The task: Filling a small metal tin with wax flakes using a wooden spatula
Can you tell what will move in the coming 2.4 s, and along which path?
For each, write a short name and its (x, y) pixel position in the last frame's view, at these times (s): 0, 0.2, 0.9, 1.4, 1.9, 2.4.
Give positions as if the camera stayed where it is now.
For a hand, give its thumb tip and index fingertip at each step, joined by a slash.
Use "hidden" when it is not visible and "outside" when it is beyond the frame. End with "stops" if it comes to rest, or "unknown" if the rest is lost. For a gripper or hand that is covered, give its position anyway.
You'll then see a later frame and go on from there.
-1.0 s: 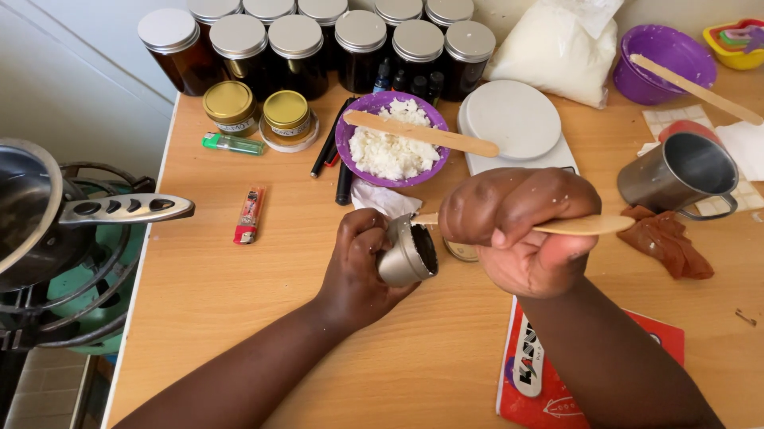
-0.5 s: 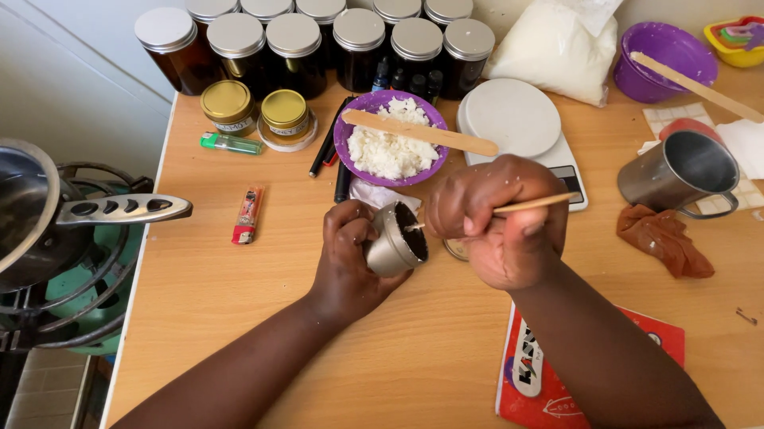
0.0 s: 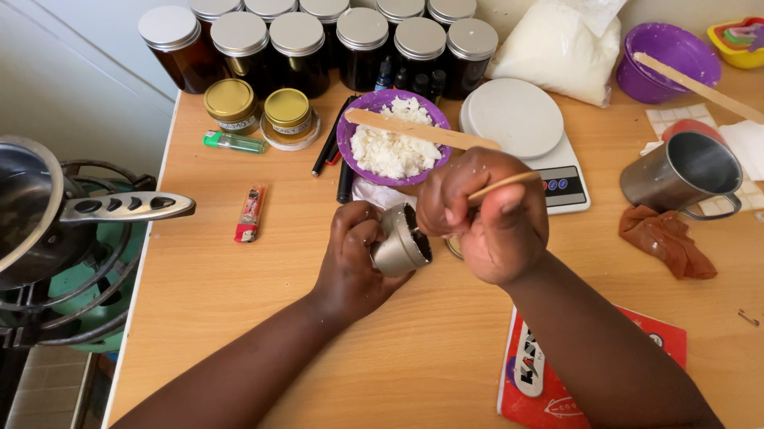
small silver metal tin: (400, 241) (399, 240) (397, 242) (403, 247) (409, 250) (401, 258)
wooden spatula: (477, 197) (485, 173) (486, 165) (511, 162) (541, 157) (476, 181)
left hand: (415, 260)/(378, 232) (416, 256)/(375, 233) (418, 265)/(374, 242) (422, 272)/(372, 230) (425, 290)/(388, 224) (431, 276)/(373, 251)
right hand: (503, 192)/(456, 220) (523, 148)/(468, 193) (542, 91)/(495, 126) (585, 110)/(538, 128) (620, 123)/(548, 140) (488, 100)/(475, 102)

